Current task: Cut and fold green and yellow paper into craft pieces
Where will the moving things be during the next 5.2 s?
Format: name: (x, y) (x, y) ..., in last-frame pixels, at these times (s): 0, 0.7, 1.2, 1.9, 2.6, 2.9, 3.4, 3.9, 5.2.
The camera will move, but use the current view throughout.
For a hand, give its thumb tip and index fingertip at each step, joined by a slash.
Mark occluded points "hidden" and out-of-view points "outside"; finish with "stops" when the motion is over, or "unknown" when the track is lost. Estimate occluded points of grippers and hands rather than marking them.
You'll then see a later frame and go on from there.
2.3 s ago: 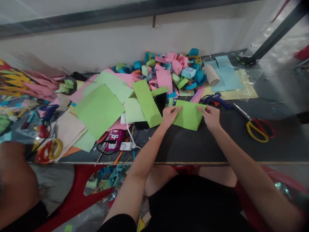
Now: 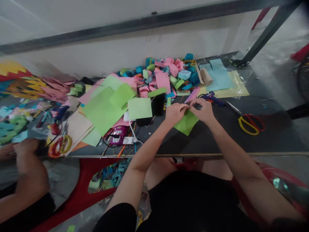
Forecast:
bright green paper sheet: (186, 122) (182, 114) (185, 102) (186, 114) (186, 114) (186, 115) (186, 115) (186, 115) (188, 119)
long green paper strip: (122, 96) (122, 96) (122, 96) (122, 96) (88, 104) (104, 96) (138, 79) (132, 87) (132, 87)
left hand: (188, 107)/(188, 108) (180, 99)/(179, 100) (193, 118)/(194, 117) (159, 98)/(159, 97) (92, 115)/(83, 116) unknown
right hand: (191, 107)/(190, 108) (198, 112)/(198, 113) (192, 106)/(188, 109) (190, 115)/(188, 117) (191, 114)/(190, 117) (191, 114)/(190, 117) (191, 114)/(190, 117) (191, 114)/(190, 117) (195, 107)/(194, 107)

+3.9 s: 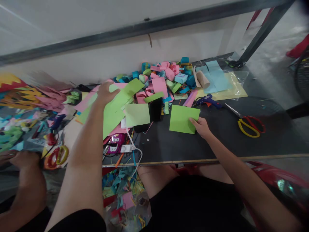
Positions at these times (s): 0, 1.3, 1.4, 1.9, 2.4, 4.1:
left hand: (121, 92)/(114, 84) (185, 115)/(186, 113) (185, 113)/(187, 110) (184, 111)/(186, 111) (177, 108)/(179, 108) unknown
right hand: (189, 119)/(188, 121) (192, 112)/(191, 112) (190, 112)/(189, 111) (188, 111)/(188, 112) (193, 115)/(193, 115) (191, 118)/(194, 119)

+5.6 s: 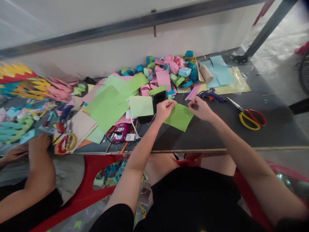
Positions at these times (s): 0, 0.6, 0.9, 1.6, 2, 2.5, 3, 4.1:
bright green paper sheet: (180, 117) (180, 105) (185, 107) (188, 117) (188, 116) (189, 118) (188, 120) (189, 121)
left hand: (177, 102)/(176, 104) (168, 95)/(167, 94) (187, 120)/(188, 101) (169, 104)/(170, 106) (171, 109)/(164, 101) (187, 103)/(186, 105) (187, 103)/(186, 106) (187, 106)/(186, 107)
right hand: (188, 109)/(195, 104) (186, 112)/(186, 113) (187, 112)/(188, 112) (201, 121)/(208, 121) (189, 108)/(193, 109) (188, 106)/(187, 107) stops

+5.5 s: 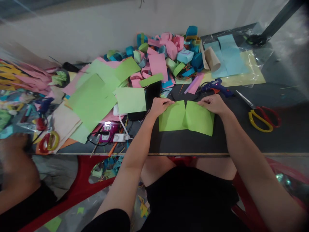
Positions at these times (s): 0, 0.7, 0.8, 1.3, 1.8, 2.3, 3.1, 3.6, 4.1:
bright green paper sheet: (186, 118) (187, 112) (188, 112) (186, 111) (168, 108) (182, 111) (183, 105) (182, 106) (182, 99)
left hand: (176, 101)/(171, 107) (167, 100)/(165, 97) (166, 97)/(164, 101) (163, 97)/(156, 109) (158, 95)/(156, 105) (171, 100)/(172, 101) (181, 108)/(181, 103) (180, 105)/(180, 104) (177, 103)/(176, 99)
right hand: (195, 103)/(201, 107) (209, 97)/(210, 101) (212, 95)/(213, 104) (215, 94)/(217, 107) (232, 90)/(226, 100) (196, 95)/(195, 104) (186, 110)/(190, 97) (187, 108)/(185, 102) (187, 106)/(187, 100)

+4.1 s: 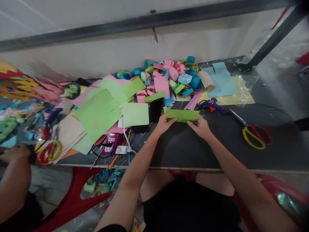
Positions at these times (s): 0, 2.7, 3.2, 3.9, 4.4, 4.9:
bright green paper sheet: (182, 115) (175, 109) (176, 110) hidden hidden hidden
large yellow paper sheet: (238, 94) hidden hidden (205, 82) (186, 100) (188, 101)
left hand: (178, 119)/(177, 114) (165, 112)/(164, 103) (169, 115)/(170, 108) (147, 109)/(161, 104) (152, 110)/(151, 110) (157, 110)/(155, 111)

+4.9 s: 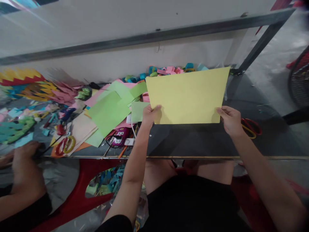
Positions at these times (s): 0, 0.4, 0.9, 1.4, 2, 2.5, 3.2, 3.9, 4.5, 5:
bright green paper sheet: hidden (176, 108) (176, 105) (174, 103) (168, 104) (168, 104) hidden hidden hidden hidden
large yellow paper sheet: (187, 97) (189, 134) (195, 128) (218, 123) (205, 120) (201, 115) (200, 117) (204, 118) (203, 120) (197, 118)
small pale green paper rectangle: (138, 112) (138, 112) (138, 112) (138, 112) (145, 109) (145, 102) (178, 110) (181, 107) (180, 103) (182, 104)
left hand: (161, 106)/(159, 107) (168, 137)/(159, 125) (170, 108)/(163, 102) (170, 106)/(166, 96) (146, 110)/(132, 99) (146, 103)/(140, 97) (170, 109)/(170, 106) (175, 105)/(171, 102) (175, 102)/(171, 98) (181, 105)/(176, 102)
right hand: (215, 109)/(216, 109) (210, 139)/(218, 143) (216, 129)/(215, 129) (240, 129)/(239, 128) (224, 125)/(224, 124) (219, 121)/(219, 120) (218, 121)/(217, 122) (222, 125)/(223, 126) (222, 128)/(225, 129) (225, 108)/(234, 94)

